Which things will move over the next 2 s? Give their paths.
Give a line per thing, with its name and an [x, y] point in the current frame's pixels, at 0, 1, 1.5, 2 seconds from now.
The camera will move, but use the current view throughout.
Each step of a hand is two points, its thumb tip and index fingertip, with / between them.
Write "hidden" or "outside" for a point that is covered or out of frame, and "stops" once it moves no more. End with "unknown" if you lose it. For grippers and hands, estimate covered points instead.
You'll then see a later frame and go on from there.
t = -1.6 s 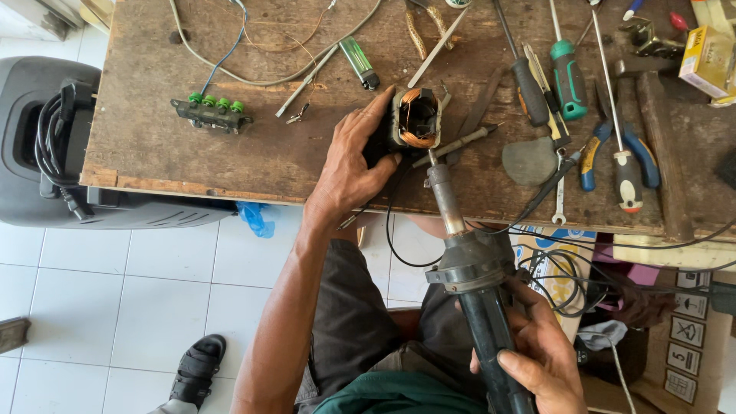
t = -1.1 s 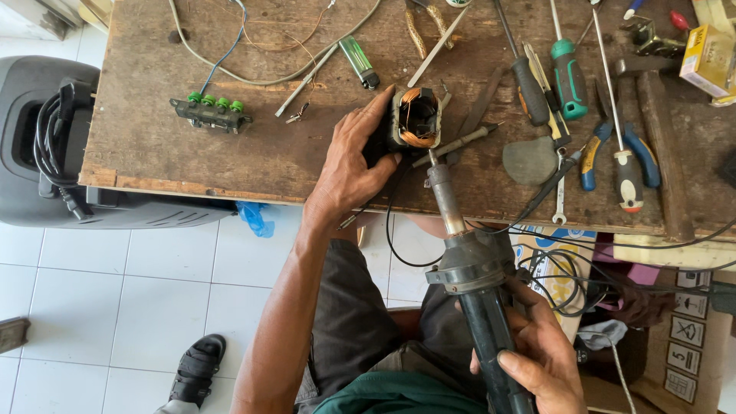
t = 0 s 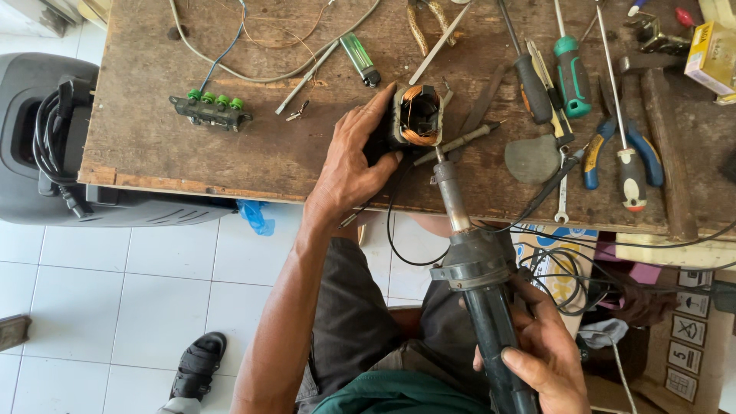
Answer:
right hand: [511, 356]/[509, 281] [503, 360]/[497, 282] stops

